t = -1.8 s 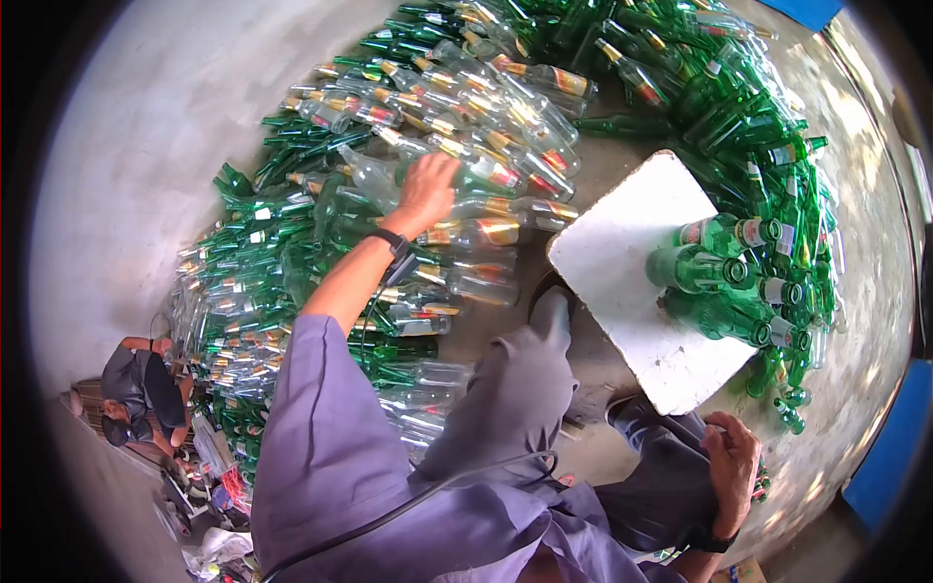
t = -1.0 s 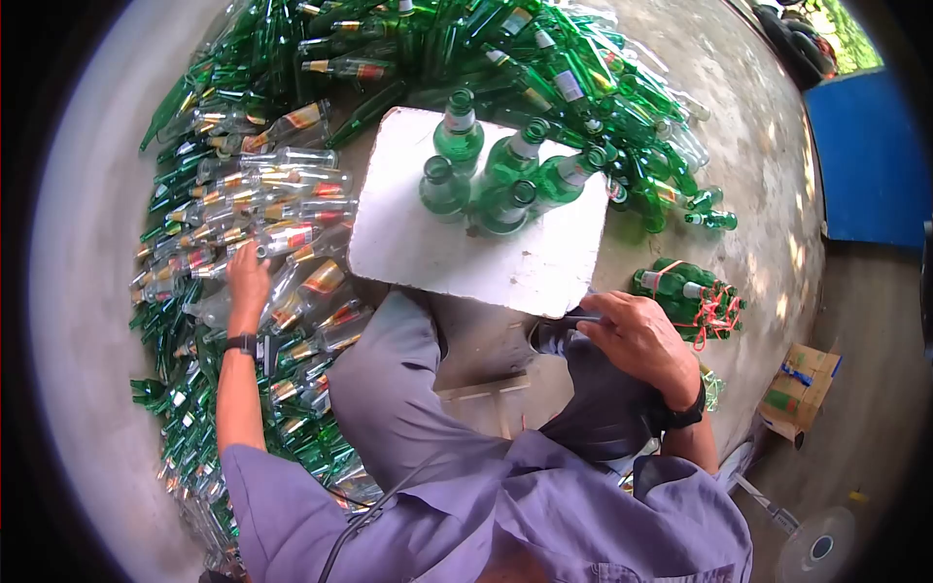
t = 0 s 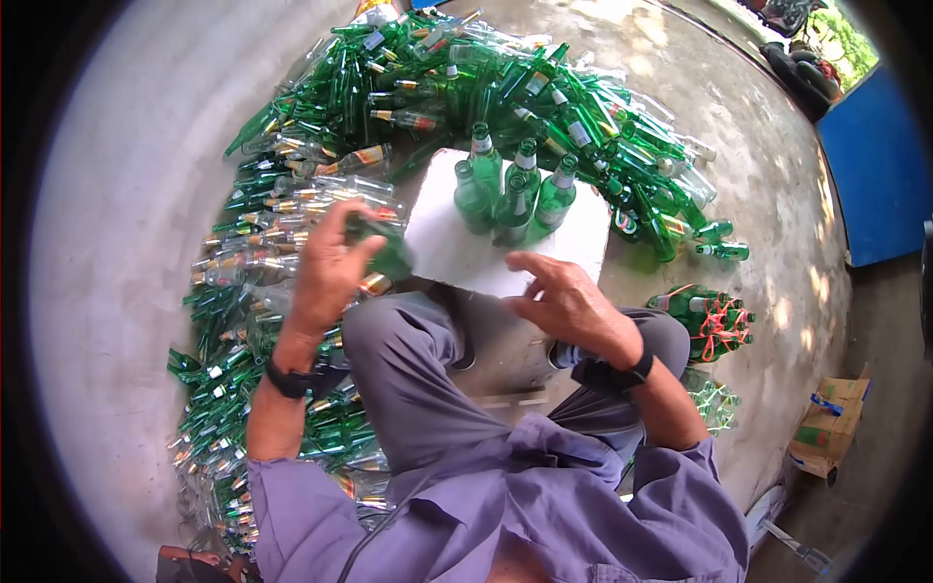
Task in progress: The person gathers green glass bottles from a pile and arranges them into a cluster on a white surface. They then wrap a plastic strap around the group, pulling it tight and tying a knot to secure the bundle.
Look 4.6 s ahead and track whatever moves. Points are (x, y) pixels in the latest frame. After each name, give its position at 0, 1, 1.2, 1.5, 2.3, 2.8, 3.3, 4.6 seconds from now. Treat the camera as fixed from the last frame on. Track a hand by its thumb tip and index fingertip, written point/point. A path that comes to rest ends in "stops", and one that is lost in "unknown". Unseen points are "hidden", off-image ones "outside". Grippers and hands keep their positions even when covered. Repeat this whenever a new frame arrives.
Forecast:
green glass bottle: (380, 248) (554, 229) (550, 225) (546, 219) (551, 227) stops
green glass bottle: (657, 236) (657, 236) (657, 236) (657, 236) (657, 236) (661, 215) (664, 195) (630, 265)
left hand: (380, 239)/(375, 217) (493, 175)/(485, 150) (498, 178)/(488, 156) (503, 177)/(490, 157) (529, 181)/(505, 153) (525, 192)/(515, 158) (527, 191)/(512, 161) (534, 207)/(530, 186)
right hand: (512, 305)/(513, 266) (540, 239)/(567, 223) (534, 235)/(562, 220) (530, 233)/(559, 211) (566, 256)/(579, 257) (633, 209)/(638, 209) (641, 201)/(642, 197) (634, 253)/(648, 232)

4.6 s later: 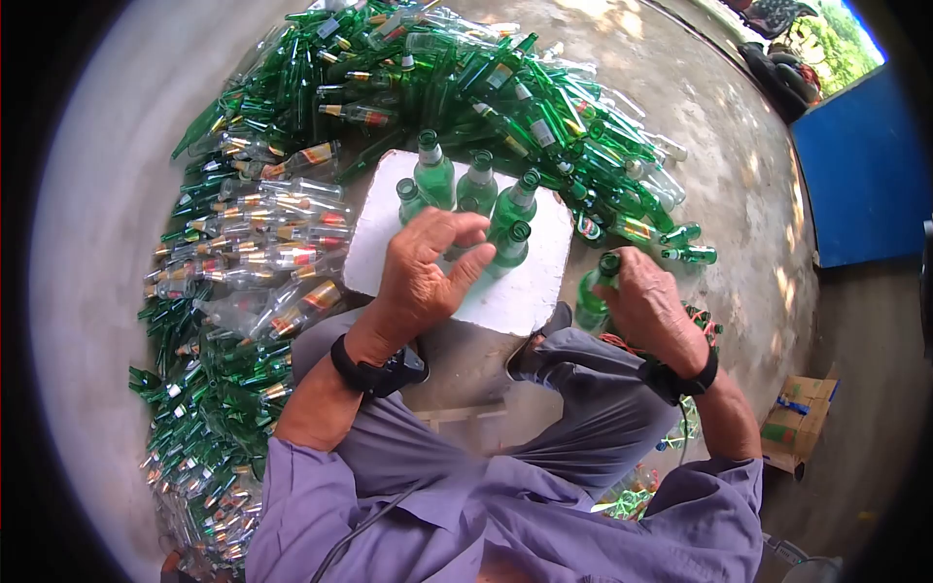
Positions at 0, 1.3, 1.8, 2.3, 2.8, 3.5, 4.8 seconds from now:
green glass bottle: (595, 294) (412, 271) (417, 259) (415, 256) stops
left hand: (485, 252)/(481, 224) (403, 251)/(387, 243) (410, 246)/(392, 233) (427, 238)/(398, 215) (420, 218)/(409, 198) (389, 190)/(389, 168) (416, 176)/(414, 157)
right hand: (601, 289)/(618, 265) (452, 334)/(458, 309) (454, 344)/(469, 329) (469, 342)/(476, 323) (632, 266)/(632, 258) (665, 238)/(662, 247) (704, 248)/(702, 251)

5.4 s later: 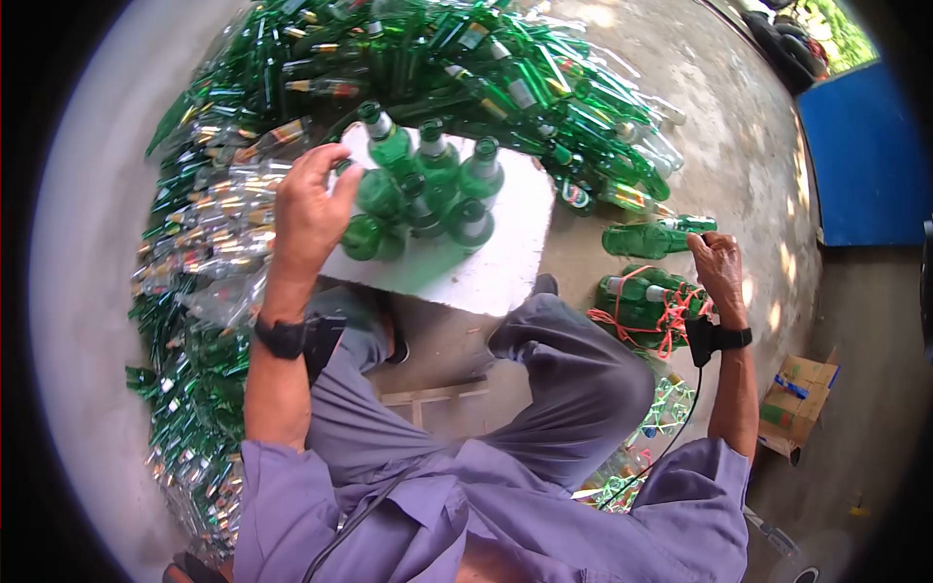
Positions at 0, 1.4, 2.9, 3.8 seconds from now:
green glass bottle: (644, 240) (382, 263) hidden hidden
left hand: (353, 170)/(347, 151) (354, 199)/(337, 165) (474, 251)/(462, 190) (454, 224)/(456, 199)
right hand: (692, 237)/(701, 254) (388, 265)/(412, 251) (640, 229)/(643, 230) (657, 218)/(663, 214)

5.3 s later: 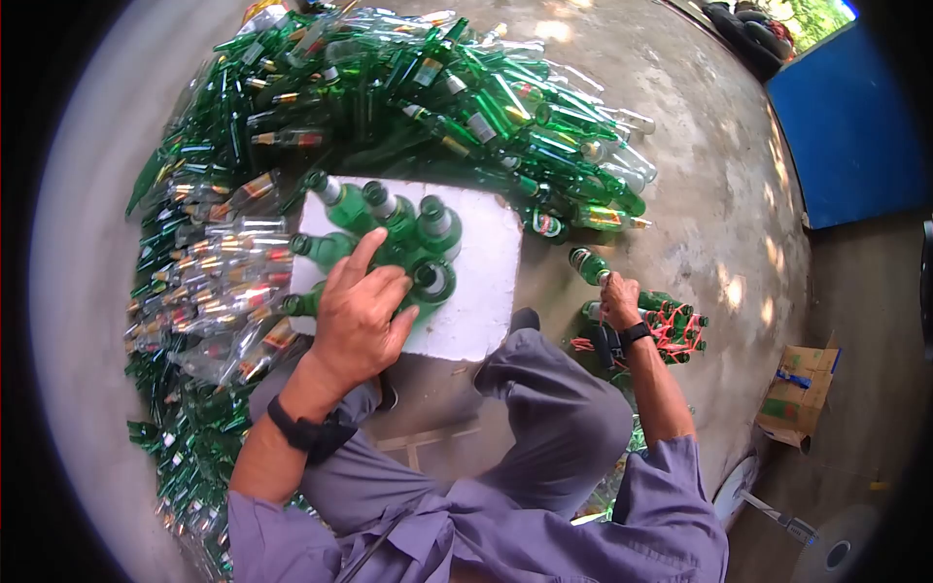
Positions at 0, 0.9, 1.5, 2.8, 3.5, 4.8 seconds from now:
green glass bottle: (308, 303) (308, 303) (308, 303) (306, 318) (303, 311) (288, 308)
green glass bottle with label: (592, 268) (424, 385) (409, 362) (426, 318) stops
right hand: (597, 285)/(600, 286) (454, 357)/(488, 351) (413, 360)/(446, 344) (412, 342)/(433, 321) (411, 338)/(427, 317) (472, 245)/(453, 232)

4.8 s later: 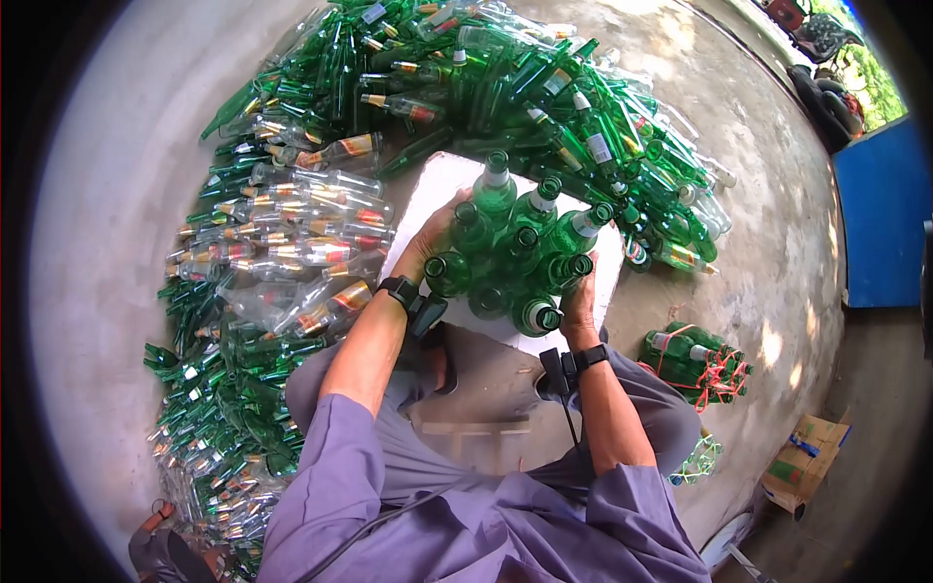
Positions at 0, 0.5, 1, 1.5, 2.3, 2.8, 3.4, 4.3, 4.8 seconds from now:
green glass bottle: (446, 273) (451, 273) (451, 272) (450, 274) (463, 294) stops
left hand: (471, 191)/(495, 189) (489, 198)/(505, 185) (475, 195)/(495, 204) (466, 209)/(484, 209) (426, 191)/(446, 201) (217, 282)/(237, 272) (330, 392)/(340, 393) (462, 405)/(470, 388) (490, 409)/(498, 387)
right hand: (595, 256)/(573, 240) (592, 254)/(567, 239) (593, 277)/(578, 262) (589, 276)/(563, 257) (583, 280)/(572, 263) (590, 283)/(579, 275) (649, 334)/(623, 313) (559, 540)/(557, 535) (523, 575)/(521, 571)

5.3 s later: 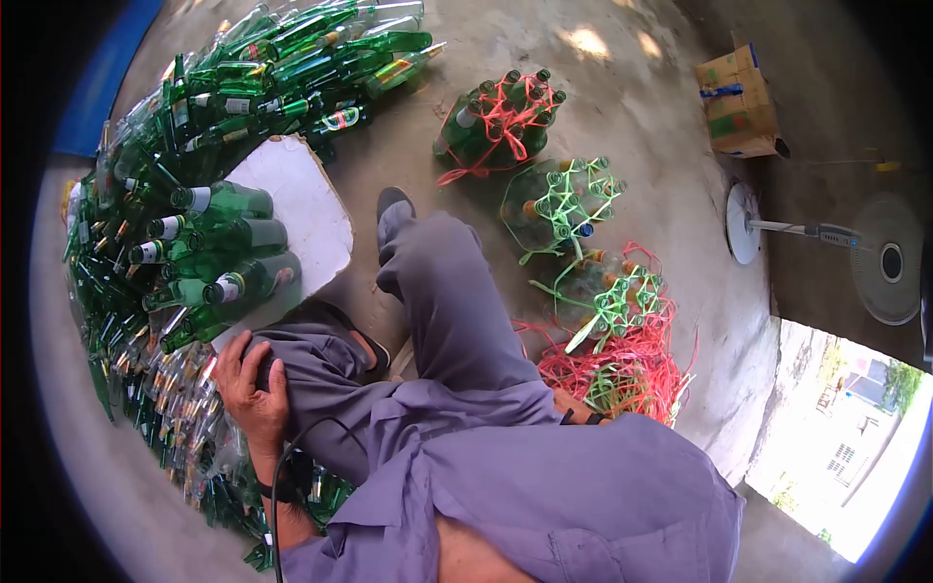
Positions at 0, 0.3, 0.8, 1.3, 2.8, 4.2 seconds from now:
tangle of red plastic straps: (620, 372) (625, 368) (630, 371) (623, 373) (631, 391) (642, 397)
left hand: (274, 365)/(263, 347) (296, 356)/(285, 338) (310, 355)/(298, 336) (319, 341)/(305, 318) (370, 288)/(371, 268) (362, 296)/(363, 275)
right hand: (563, 432)/(560, 428) (564, 426)/(561, 422) (562, 412)/(560, 407) (545, 395)/(543, 392) (586, 369)/(585, 364) (611, 376)/(606, 372)

